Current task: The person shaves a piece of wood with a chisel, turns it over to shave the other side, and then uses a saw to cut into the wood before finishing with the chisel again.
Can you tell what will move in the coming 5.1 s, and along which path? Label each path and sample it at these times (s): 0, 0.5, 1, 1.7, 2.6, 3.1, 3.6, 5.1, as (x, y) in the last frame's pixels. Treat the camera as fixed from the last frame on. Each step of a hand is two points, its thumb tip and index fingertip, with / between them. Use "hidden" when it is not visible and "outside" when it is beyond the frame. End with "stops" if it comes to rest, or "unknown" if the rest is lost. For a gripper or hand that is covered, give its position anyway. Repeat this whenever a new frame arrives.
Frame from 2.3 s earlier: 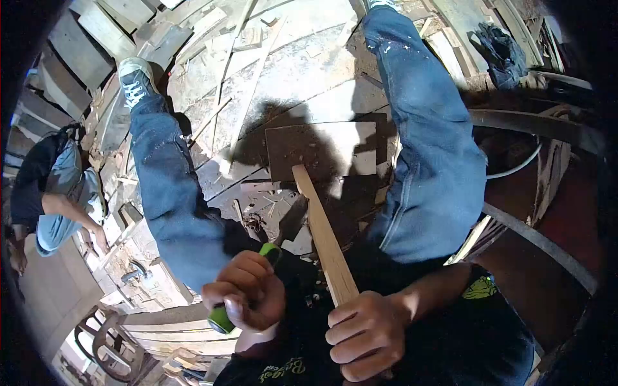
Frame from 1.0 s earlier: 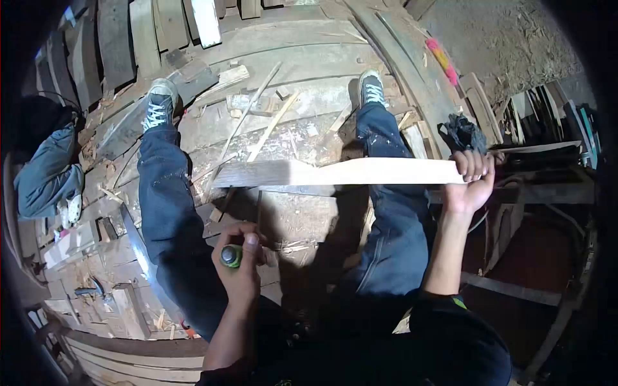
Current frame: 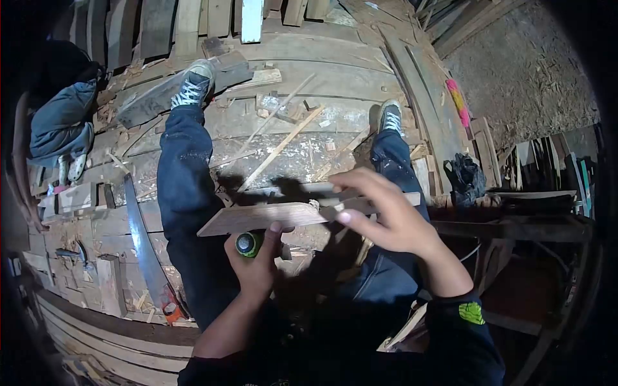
light wooden slat with curved edge: (309, 212) (317, 212) (323, 206) (325, 212) (258, 209) (272, 183) (364, 196) (356, 253)
green-handled chisel: (249, 244) (256, 243) (260, 237) (260, 241) (259, 241) (262, 239) (295, 251) (299, 314)
left hand: (276, 222)/(273, 227) (281, 223)/(275, 221) (286, 215)/(282, 216) (286, 223)/(279, 219) (285, 220)/(283, 211) (289, 220)/(283, 215) (322, 242)/(318, 233) (263, 381)/(246, 370)
right hand: (347, 213)/(341, 182) (332, 201)/(328, 192) (334, 205)/(335, 198) (352, 185)/(351, 189) (312, 238)/(301, 194) (298, 244)/(304, 203) (435, 158)/(373, 124) (399, 337)/(382, 316)

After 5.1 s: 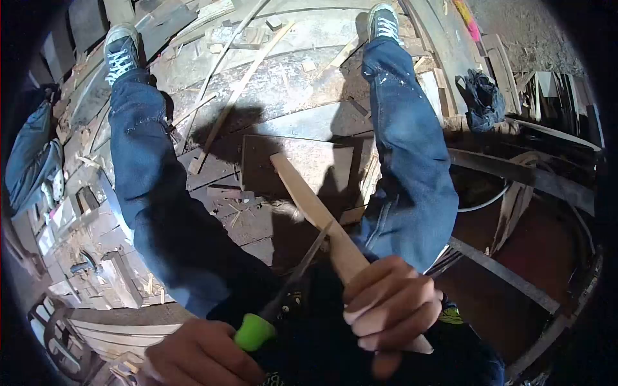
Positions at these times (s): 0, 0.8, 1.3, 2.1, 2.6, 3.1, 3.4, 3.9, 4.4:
light wooden slat with curved edge: (333, 236) (329, 250) (328, 249) (329, 250) (329, 246) (317, 256) (317, 254) (318, 250) (325, 253)
green-handled chisel: (256, 330) (243, 385) (254, 350) (206, 377) (241, 337) (221, 353) (243, 353) (194, 356) (230, 347)
right hand: (386, 375)/(367, 341) (347, 368)/(348, 345) (350, 365)/(347, 345) (345, 365)/(343, 348) (346, 361)/(346, 346) (333, 366)/(331, 353) (332, 367)/(331, 353) (332, 368)/(333, 352) (338, 361)/(338, 349)

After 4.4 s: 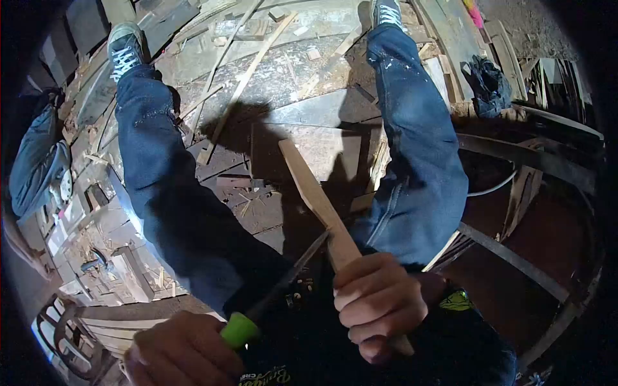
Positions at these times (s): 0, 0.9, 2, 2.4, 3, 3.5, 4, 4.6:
light wooden slat with curved edge: (336, 230) (333, 231) (332, 234) (331, 242) (469, 221) (445, 337) outside outside
green-handled chisel: (239, 329) (222, 338) (207, 348) (200, 319) (197, 385) outside outside outside
left hand: outside outside outside outside/(152, 384) outside outside outside outside
right hand: (351, 343)/(351, 331) (347, 350)/(346, 334) (338, 351)/(341, 336) (338, 351)/(339, 336) (573, 242)/(551, 256) (553, 329)/(533, 344) unknown

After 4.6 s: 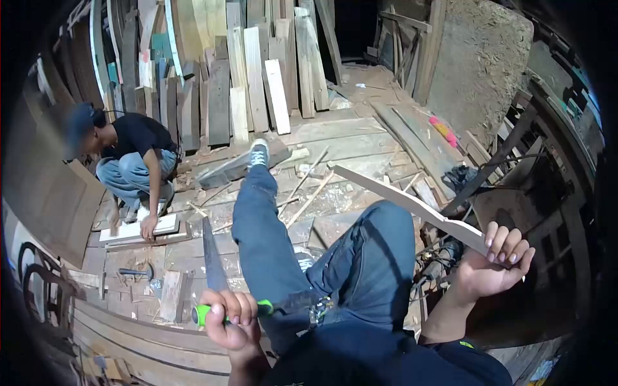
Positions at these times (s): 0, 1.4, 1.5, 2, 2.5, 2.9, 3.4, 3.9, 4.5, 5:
light wooden slat with curved edge: (425, 212) (367, 206) (366, 208) (363, 219) (358, 218) (354, 220) stops
green-handled chisel: (261, 308) (274, 228) (279, 231) (313, 223) (325, 197) (331, 203) (334, 207) (322, 204) (320, 198) (321, 208)
left hand: (212, 302)/(222, 312) (262, 223)/(261, 230) (267, 225)/(266, 233) (281, 224)/(286, 238) (327, 213)/(319, 212) (334, 220)/(324, 220) (340, 225)/(331, 224) (315, 215)/(308, 218) (311, 211)/(304, 211) (319, 222)/(311, 223)
right hand: (534, 248)/(510, 264) (407, 193)/(396, 209) (403, 196)/(394, 213) (387, 222)/(381, 237) (386, 220)/(380, 238) (383, 225)/(377, 243) (382, 230)/(378, 250) (375, 237)/(371, 252) (381, 232)/(376, 249) (375, 235)/(373, 252)

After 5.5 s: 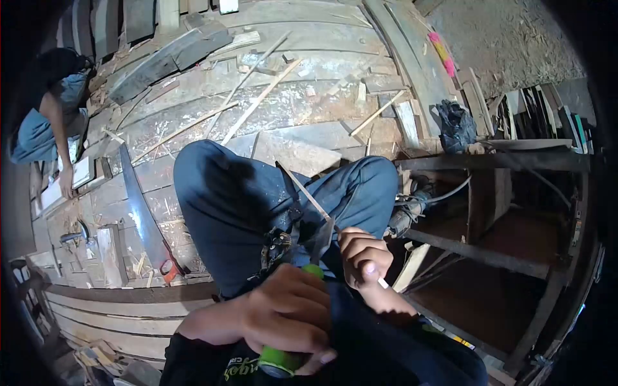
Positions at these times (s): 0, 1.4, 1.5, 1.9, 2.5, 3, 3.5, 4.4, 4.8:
green-handled chisel: (310, 275) (294, 262) (280, 275) (307, 274) (290, 275) (296, 265) (295, 263) (277, 275) (301, 267)
left hand: (332, 360)/(313, 345) (302, 351)/(286, 336) (296, 361)/(281, 344) (318, 361)/(306, 349) (301, 358)/(276, 346) (312, 344)/(286, 334) (296, 343)/(278, 336) (290, 348)/(264, 337) (311, 343)/(289, 335)
right hand: (371, 265)/(355, 266) (366, 275)/(351, 274) (367, 274)/(350, 273) (365, 277)/(348, 275) (357, 280)/(343, 279) (347, 283)/(338, 280) (339, 286)/(333, 282) (349, 284)/(337, 281) (345, 284)/(337, 281)

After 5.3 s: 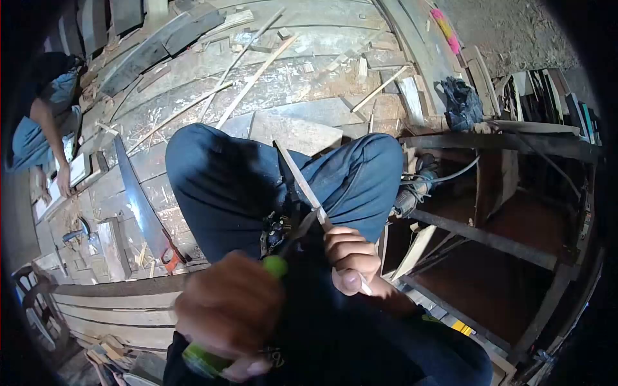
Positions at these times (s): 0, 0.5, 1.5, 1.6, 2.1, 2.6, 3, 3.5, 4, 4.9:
green-handled chisel: (273, 267) (289, 256) (288, 256) (267, 267) (297, 271) (265, 269) (304, 265) (266, 280) (288, 257) (299, 275)
left hand: (291, 344)/(263, 335) (303, 331)/(278, 320) (304, 336)/(278, 327) (282, 344)/(260, 331) (301, 356)/(282, 350) (288, 346)/(263, 336) (317, 347)/(290, 335) (286, 362)/(264, 347) (301, 350)/(277, 335) (308, 371)/(284, 355)
right hand: (348, 277)/(339, 269) (345, 280)/(339, 272) (337, 277)/(335, 273) (336, 280)/(332, 274) (340, 276)/(339, 272) (332, 280)/(331, 274) (326, 285)/(329, 277) (330, 280)/(330, 274) (340, 278)/(338, 272) (350, 276)/(341, 271)

